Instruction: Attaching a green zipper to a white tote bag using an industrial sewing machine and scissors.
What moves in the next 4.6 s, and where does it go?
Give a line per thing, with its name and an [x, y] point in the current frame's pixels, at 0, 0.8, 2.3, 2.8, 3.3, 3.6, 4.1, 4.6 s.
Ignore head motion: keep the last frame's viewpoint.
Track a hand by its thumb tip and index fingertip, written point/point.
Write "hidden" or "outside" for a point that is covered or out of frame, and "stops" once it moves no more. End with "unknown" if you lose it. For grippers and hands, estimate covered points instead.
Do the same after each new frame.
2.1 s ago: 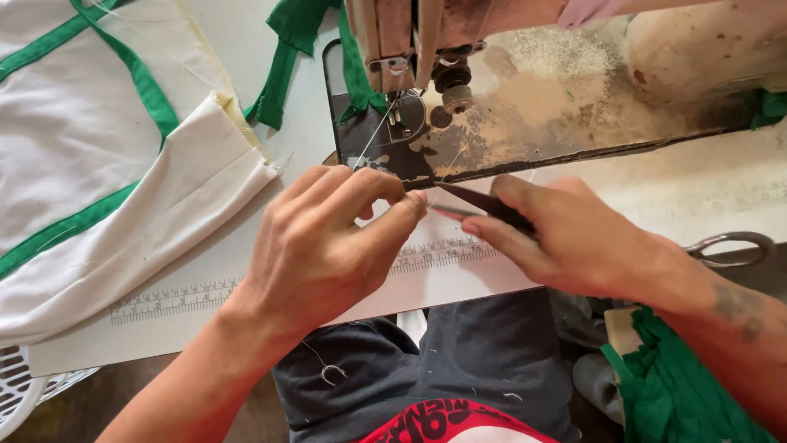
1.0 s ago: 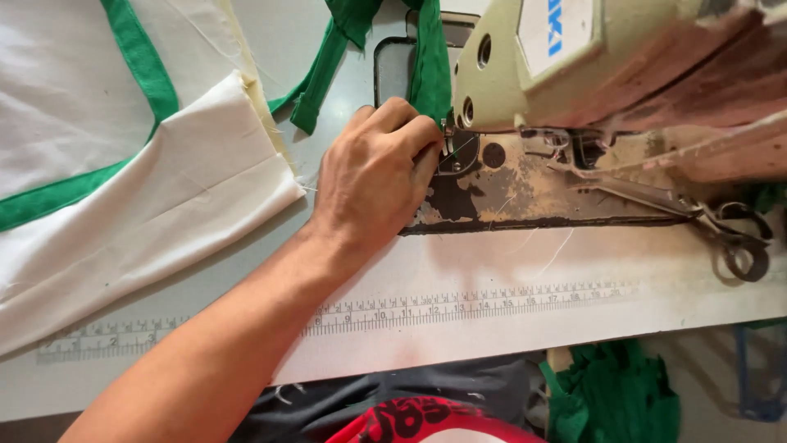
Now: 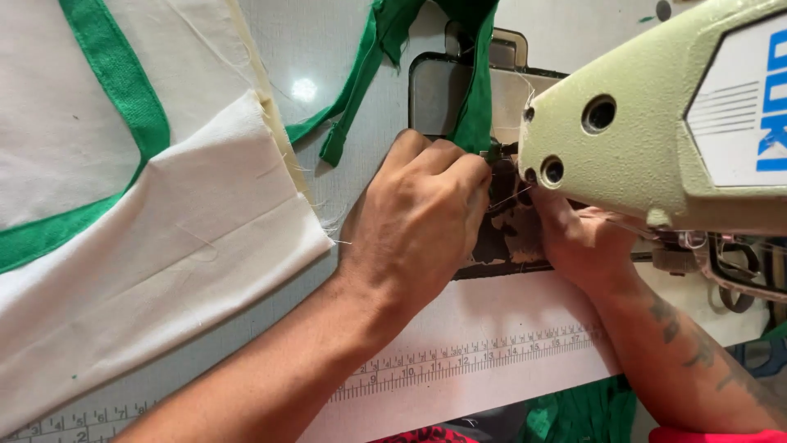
green zipper strip: [412, 15] [412, 15] [412, 15] [412, 15] [420, 22] [424, 25] [426, 33] [431, 33]
left hand: [484, 178]/[476, 190] [493, 179]/[482, 187] [539, 209]/[498, 181] [490, 188]/[480, 176] [490, 198]/[491, 185] [501, 189]/[481, 187] [489, 219]/[487, 206] [488, 232]/[492, 208]
right hand: [541, 175]/[553, 164] [525, 178]/[534, 170] [531, 189]/[538, 185] [495, 193]/[486, 172] [501, 222]/[493, 211] [519, 197]/[517, 184] [497, 233]/[507, 206] [482, 265]/[499, 220]

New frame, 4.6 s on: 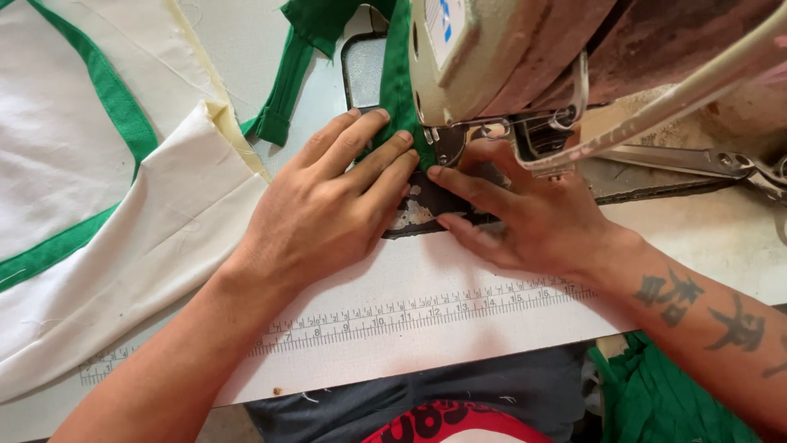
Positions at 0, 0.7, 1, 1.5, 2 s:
green zipper strip: [338, 12] [342, 1] outside [334, 5] [322, 17]
left hand: [405, 176]/[410, 155] [413, 180]/[417, 145] [424, 193]/[420, 145] [425, 183]/[416, 129] [433, 192]/[415, 130]
right hand: [439, 217]/[437, 168] [446, 230]/[440, 172] [442, 229]/[431, 167] [438, 204]/[425, 144] [447, 202]/[443, 149]

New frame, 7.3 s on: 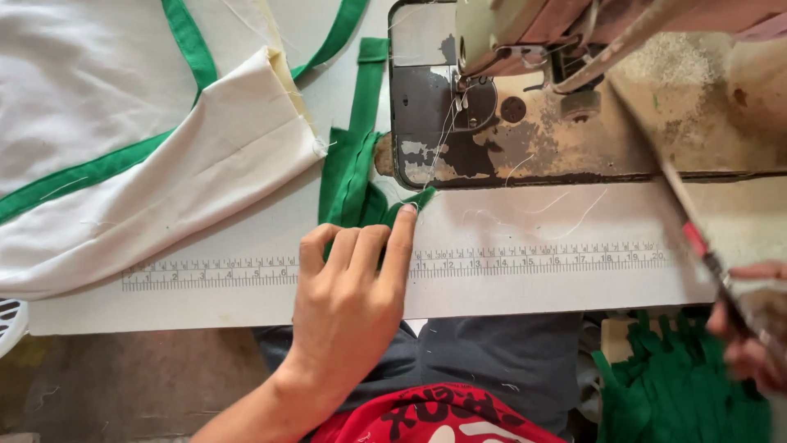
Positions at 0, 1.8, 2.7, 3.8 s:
metal tailor's scissors: [701, 246] [491, 355] [511, 363] [533, 350]
green zipper strip: [354, 185] [367, 259] stops
left hand: [381, 238]/[409, 213] [434, 280]/[415, 222] [438, 276]/[423, 217] [445, 282]/[417, 217]
right hand: [736, 278]/[717, 308] outside/[519, 395] [545, 409]/[512, 417] [563, 412]/[546, 372]

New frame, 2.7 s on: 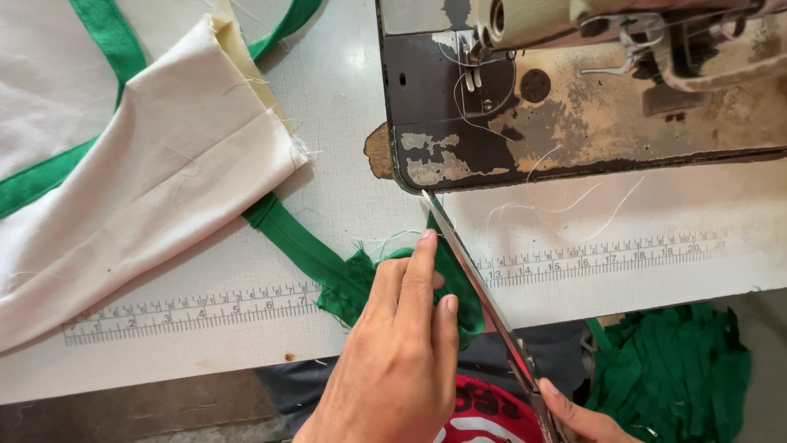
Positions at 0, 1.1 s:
metal tailor's scissors: [514, 348] [541, 341]
right hand: [552, 394]/[517, 402] [578, 407]/[555, 362]

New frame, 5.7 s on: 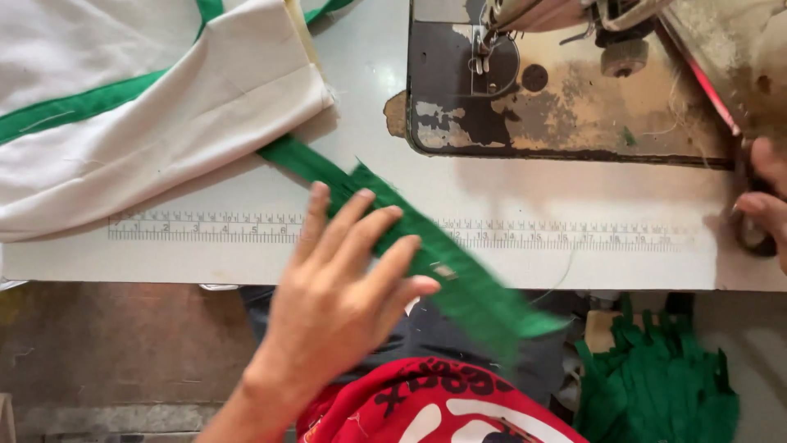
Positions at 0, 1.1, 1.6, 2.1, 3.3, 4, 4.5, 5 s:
metal tailor's scissors: [728, 121] hidden [531, 317] [747, 127] outside stops
green zipper strip: [424, 252] [401, 224] [404, 228] [533, 211] [694, 141] stops
white tote bag with green handles: [135, 92] [135, 92] [135, 92] [135, 92] [164, 149] [161, 138] [165, 139] [151, 167]
left hand: [448, 293]/[421, 250] [448, 278]/[392, 229] [450, 279]/[395, 231] [546, 263]/[501, 166] [432, 21]/outside [483, 105]/[493, 95] [295, 30]/outside [188, 71]/outside

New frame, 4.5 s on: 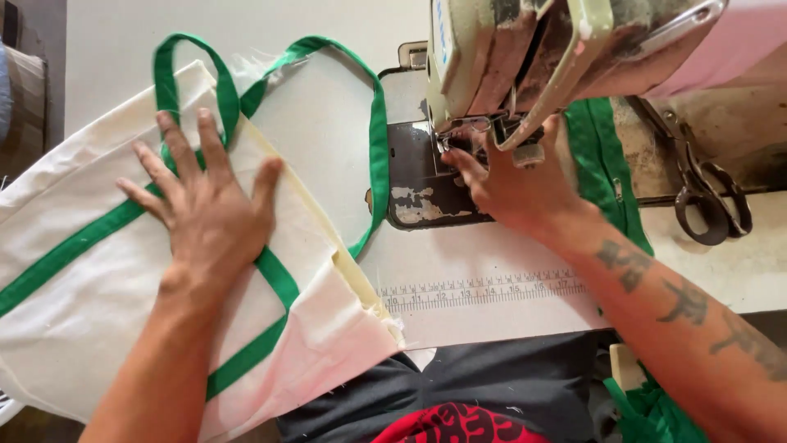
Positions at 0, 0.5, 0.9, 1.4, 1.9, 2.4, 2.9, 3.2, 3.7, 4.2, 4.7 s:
white tote bag with green handles: [184, 265] [174, 293] [184, 295] [193, 301] [189, 302] [184, 311] [223, 313] [221, 306] [219, 301] [212, 295] [216, 294]
left hand: [280, 159]/[198, 105] [200, 208]/[189, 165] outside [150, 252]/[155, 261] [160, 185]/[181, 134] [165, 144]/[181, 137] [300, 143]/[307, 161] [285, 153]/[302, 174] [302, 168]/[305, 177] [318, 183]/[326, 173] [314, 182]/[313, 179]
right hand: [493, 194]/[460, 158] [424, 241]/[423, 194] [382, 293]/[338, 254] [311, 363]/[296, 273] [388, 322]/[403, 282] [340, 339]/[378, 314] [407, 389]/[418, 362] [405, 380]/[414, 346] [399, 402]/[381, 360] [333, 298]/[324, 271] [334, 277]/[357, 249]

